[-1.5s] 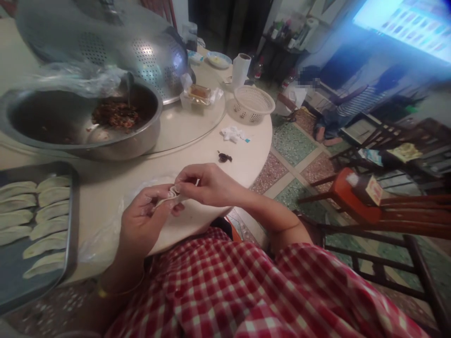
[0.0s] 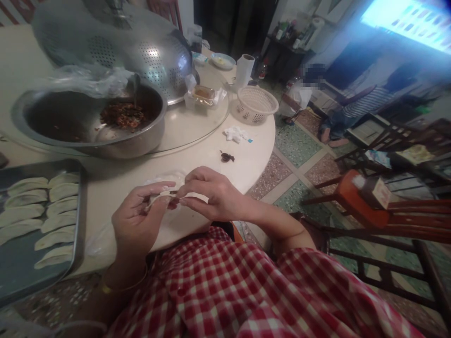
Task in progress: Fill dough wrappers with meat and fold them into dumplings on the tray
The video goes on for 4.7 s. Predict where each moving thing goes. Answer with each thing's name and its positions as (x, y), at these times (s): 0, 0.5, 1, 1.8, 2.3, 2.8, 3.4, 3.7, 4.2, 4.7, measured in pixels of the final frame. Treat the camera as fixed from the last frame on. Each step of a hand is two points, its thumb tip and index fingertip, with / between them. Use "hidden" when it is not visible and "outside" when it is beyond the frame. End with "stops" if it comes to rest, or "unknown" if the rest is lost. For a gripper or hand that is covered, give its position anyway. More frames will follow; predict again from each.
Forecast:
white filled dumpling: (177, 195) (177, 196) (173, 193) (180, 195) (175, 194) (176, 194) (179, 192) (178, 194) (175, 196) (186, 193)
left hand: (168, 194)/(167, 191) (166, 193)/(163, 192) (164, 192)/(162, 189) (169, 193)/(166, 192) (168, 194)/(163, 192) (165, 195)/(162, 193) (182, 194)/(180, 194) (182, 194)/(178, 191) (176, 190)/(177, 187) (186, 189)/(181, 187)
right hand: (179, 200)/(175, 199) (181, 199)/(173, 200) (179, 205)/(173, 203) (185, 196)/(181, 195) (175, 198)/(178, 196) (182, 190)/(181, 186) (187, 185)/(188, 189) (184, 190)/(184, 195) (184, 205)/(183, 187) (188, 197)/(185, 188)

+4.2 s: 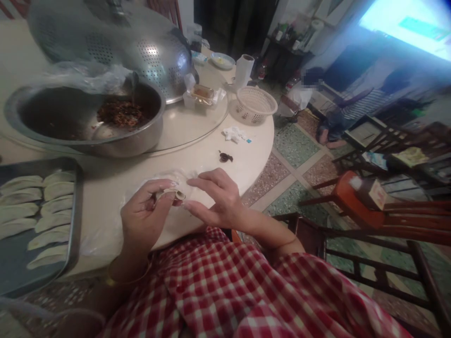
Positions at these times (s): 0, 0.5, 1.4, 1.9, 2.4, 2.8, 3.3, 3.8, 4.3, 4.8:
white filled dumpling: (173, 195) (183, 193) (186, 193) (183, 191) (181, 196) (179, 194) (184, 193) (187, 193) (188, 195) (189, 197)
left hand: (173, 189)/(174, 187) (183, 188)/(178, 187) (182, 194)/(179, 192) (180, 195)/(181, 190) (183, 196)/(183, 193) (180, 193)/(180, 185) (179, 190)/(176, 186) (182, 193)/(180, 190) (186, 199)/(187, 192) (190, 199)/(191, 191)
right hand: (181, 205)/(181, 187) (186, 196)/(183, 188) (190, 193)/(188, 193) (190, 189)/(186, 189) (187, 191)/(185, 196) (184, 193)/(176, 199) (184, 196)/(182, 192) (191, 197)/(186, 193) (194, 192)/(194, 202) (196, 194)/(199, 200)

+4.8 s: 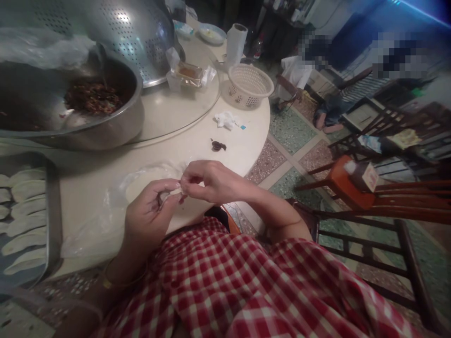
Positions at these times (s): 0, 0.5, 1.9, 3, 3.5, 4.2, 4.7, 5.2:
white filled dumpling: (175, 192) (180, 188) (188, 195) (201, 210) (206, 216) (204, 210) (201, 210) (199, 208)
left hand: (177, 194)/(178, 185) (173, 187)/(172, 184) (192, 193)/(189, 191) (197, 213)/(201, 210) (209, 217)/(205, 214) (202, 211)/(211, 211) (206, 214)/(207, 215) (207, 214)/(206, 218)
right hand: (182, 188)/(186, 194) (177, 195)/(176, 186) (205, 157)/(179, 168) (197, 169)/(166, 188) (198, 171)/(183, 190) (201, 179)/(179, 179) (198, 186)/(186, 183) (199, 177)/(183, 176)

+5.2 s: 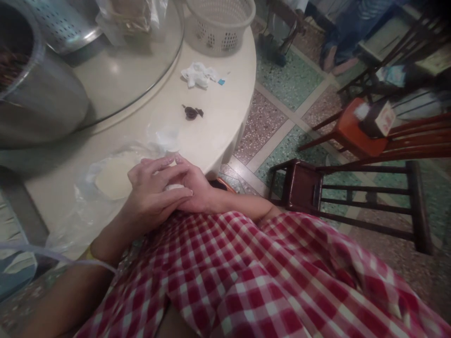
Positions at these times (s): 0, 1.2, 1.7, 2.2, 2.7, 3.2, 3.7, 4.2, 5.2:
white filled dumpling: (175, 188) (173, 189) (170, 188) (173, 186) (170, 185) (168, 186) (169, 187) (169, 188) (159, 186)
left hand: (184, 193)/(186, 196) (171, 191)/(170, 177) (160, 192)/(161, 180) (156, 194)/(153, 192) (150, 195)/(151, 199) (149, 189)/(146, 190) (150, 190)/(151, 189) (153, 194)/(158, 188) (147, 197)/(140, 181)
right hand: (171, 154)/(148, 157) (173, 159)/(138, 158) (175, 157)/(142, 152) (178, 155)/(145, 150) (179, 152)/(147, 146) (173, 153)/(144, 148) (174, 157)/(141, 152) (170, 157)/(140, 155) (163, 152)/(134, 150)

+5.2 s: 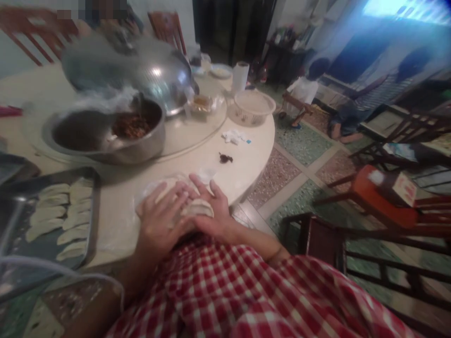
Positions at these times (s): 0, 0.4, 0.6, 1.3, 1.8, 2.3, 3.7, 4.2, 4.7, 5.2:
white filled dumpling: (198, 208) (199, 203) (199, 202) (199, 204) (200, 203) (200, 203) (199, 207) (200, 209) (199, 211) (132, 226)
left hand: (187, 216)/(189, 201) (184, 208)/(183, 205) (184, 206)/(184, 206) (184, 203)/(184, 206) (184, 208)/(184, 208) (183, 209)/(182, 206) (188, 204)/(190, 205) (190, 207)/(194, 206) (195, 211)/(201, 205) (64, 234)/(79, 230)
right hand: (205, 184)/(189, 179) (212, 179)/(195, 171) (212, 178)/(194, 171) (210, 180)/(193, 173) (211, 180)/(195, 173) (212, 181)/(197, 173) (203, 183)/(188, 177) (202, 187)/(185, 179) (198, 190)/(182, 182) (180, 187)/(160, 194)

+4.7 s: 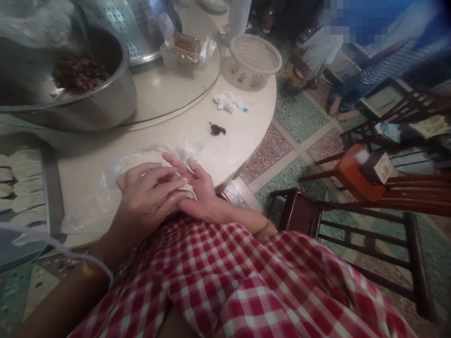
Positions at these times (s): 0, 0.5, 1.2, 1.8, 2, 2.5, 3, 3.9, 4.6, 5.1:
white filled dumpling: (185, 192) (101, 208) outside outside outside stops
left hand: (181, 190)/(189, 184) outside/(21, 215) outside/(14, 219) outside outside outside unknown
right hand: (185, 166)/(163, 156) (161, 162)/(135, 170) (165, 158)/(146, 162) (169, 156)/(148, 160) (171, 155)/(150, 160) (181, 148)/(162, 152) (172, 166)/(168, 160) (168, 184)/(162, 183) (153, 169)/(153, 170) (156, 165)/(153, 164)

